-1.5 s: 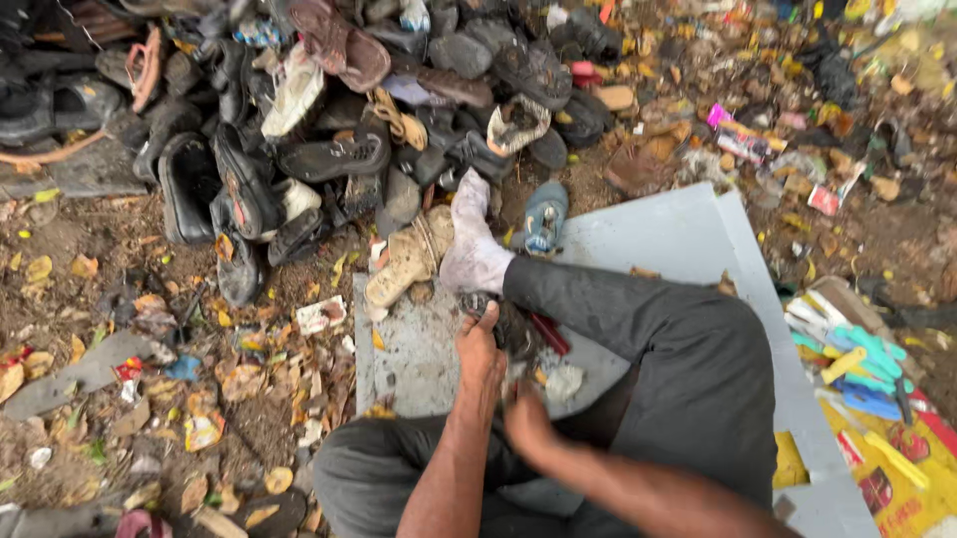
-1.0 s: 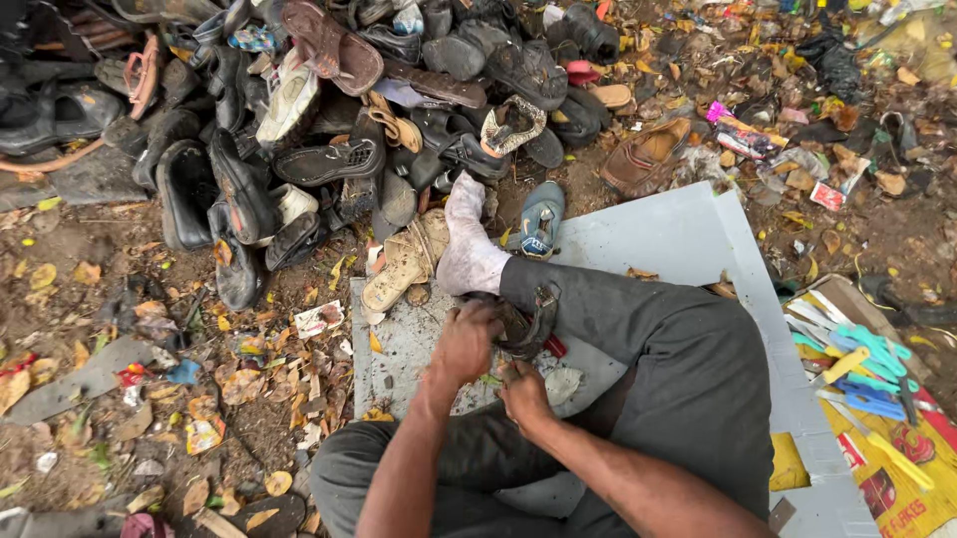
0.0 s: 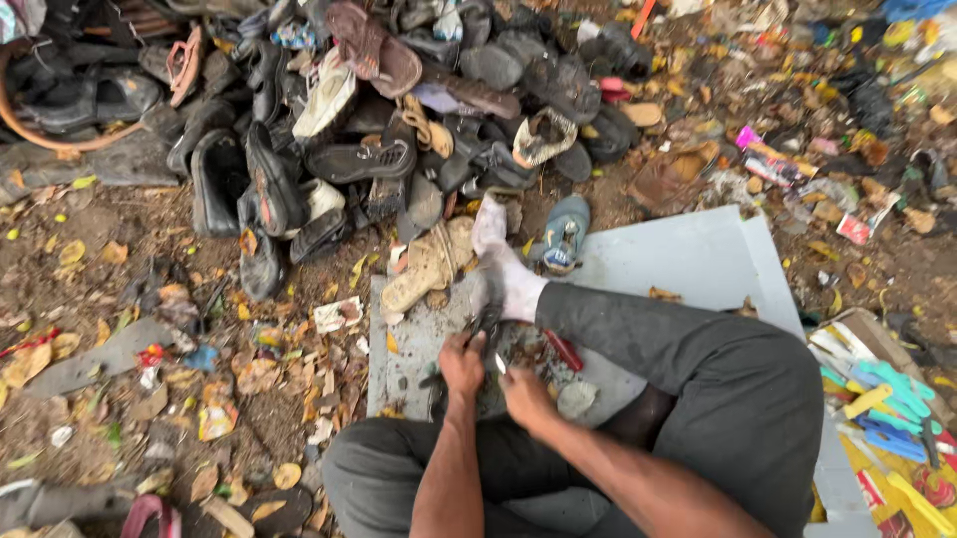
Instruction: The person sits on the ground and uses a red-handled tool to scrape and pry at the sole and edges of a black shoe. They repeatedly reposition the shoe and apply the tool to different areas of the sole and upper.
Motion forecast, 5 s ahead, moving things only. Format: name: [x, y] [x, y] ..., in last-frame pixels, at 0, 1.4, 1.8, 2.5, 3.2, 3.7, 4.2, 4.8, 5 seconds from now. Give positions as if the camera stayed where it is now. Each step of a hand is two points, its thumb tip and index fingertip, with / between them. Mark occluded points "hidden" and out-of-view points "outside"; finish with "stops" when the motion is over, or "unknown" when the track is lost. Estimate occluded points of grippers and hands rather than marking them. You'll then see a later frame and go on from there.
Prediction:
black shoe: [483, 309] [456, 326] [476, 332] [479, 311] [478, 331] [476, 337] [456, 341] [450, 326] [461, 324]
red-handled knife: [504, 371] [490, 403] [494, 399] [501, 392] [498, 395] [493, 423] [510, 360] [466, 314] hidden
left hand: [481, 331]/[472, 331] [457, 339]/[444, 342] [479, 371]/[474, 360] [486, 338]/[481, 344] [473, 337]/[469, 345] [473, 339]/[469, 343] [445, 343]/[435, 329] [466, 326]/[463, 332] [456, 325]/[453, 332]
right hand: [501, 366]/[505, 369] [494, 407]/[500, 408] [502, 377]/[507, 379] [506, 398]/[510, 402] [493, 407]/[491, 418] [483, 423]/[481, 434] [515, 384]/[514, 373] [486, 330]/[475, 309] [489, 358]/[480, 345]

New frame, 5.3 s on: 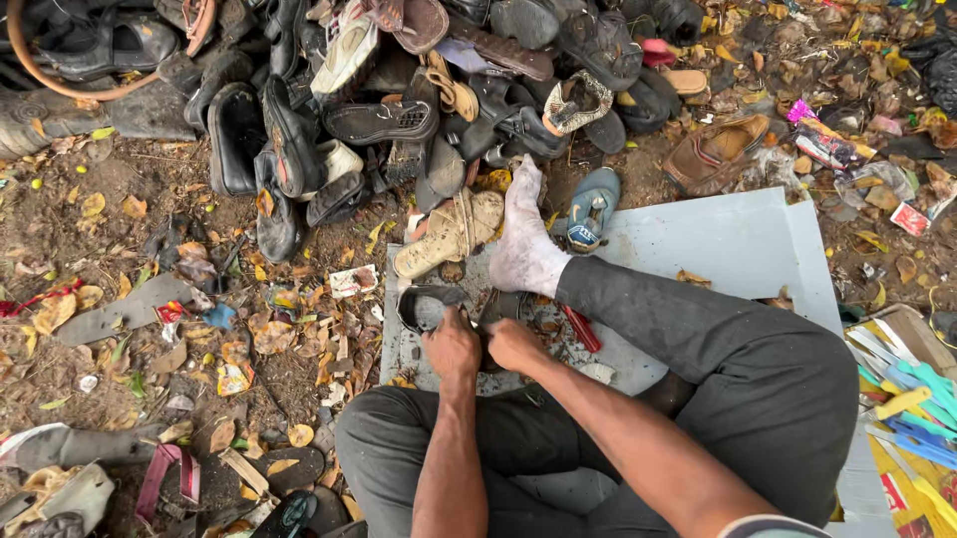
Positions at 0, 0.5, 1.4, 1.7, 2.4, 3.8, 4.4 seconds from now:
black shoe: [493, 315] [495, 321] [482, 334] stops
black shoe upper strap: [431, 306] [427, 316] [404, 331] [412, 338] [428, 330] hidden hidden
red-handled knife: hidden hidden [543, 383] [453, 338] [535, 342] [519, 367] [528, 324]
left hand: [462, 316]/[459, 322] [455, 323]/[452, 327] [413, 320]/[416, 324] [420, 326]/[418, 328] [440, 316]/[416, 308] [268, 456]/[261, 439] [452, 350]/[463, 356]
right hand: [497, 346]/[491, 342] [495, 353]/[495, 351] [561, 374]/[544, 367] [475, 345]/[468, 344] [553, 352]/[543, 339] [529, 370]/[521, 357] [543, 335]/[535, 319]

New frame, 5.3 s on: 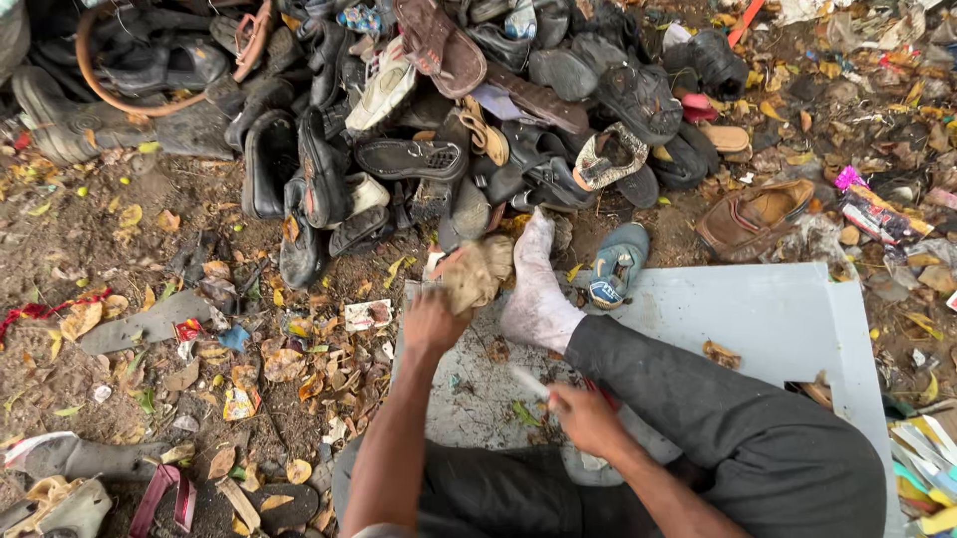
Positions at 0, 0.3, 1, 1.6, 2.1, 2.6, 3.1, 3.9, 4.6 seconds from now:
red-handled knife: [537, 387] [537, 414] [520, 447] stops
beige sandal: [473, 275] [452, 338] [446, 368] [422, 357] [420, 354] [410, 359] [410, 364] [455, 369] [461, 367]
red-handled screwdriver: [598, 392] [590, 403] [569, 434] [518, 486] [507, 477] [500, 455] [528, 398] [536, 464] [536, 464]
left hand: [468, 310]/[444, 297] [445, 352]/[461, 356] [461, 383]/[469, 370] [423, 377]/[448, 357] [426, 376]/[440, 350] [414, 375]/[429, 355] [414, 373]/[438, 354] [463, 387]/[428, 359] [381, 309]/[386, 318]
right hand: [549, 405]/[546, 395] [570, 409]/[573, 401] [578, 445]/[568, 422] [515, 512]/[521, 462] [507, 500]/[512, 457] [493, 478]/[498, 449] [521, 418]/[526, 391] [476, 386]/[474, 387] [532, 432]/[531, 430]

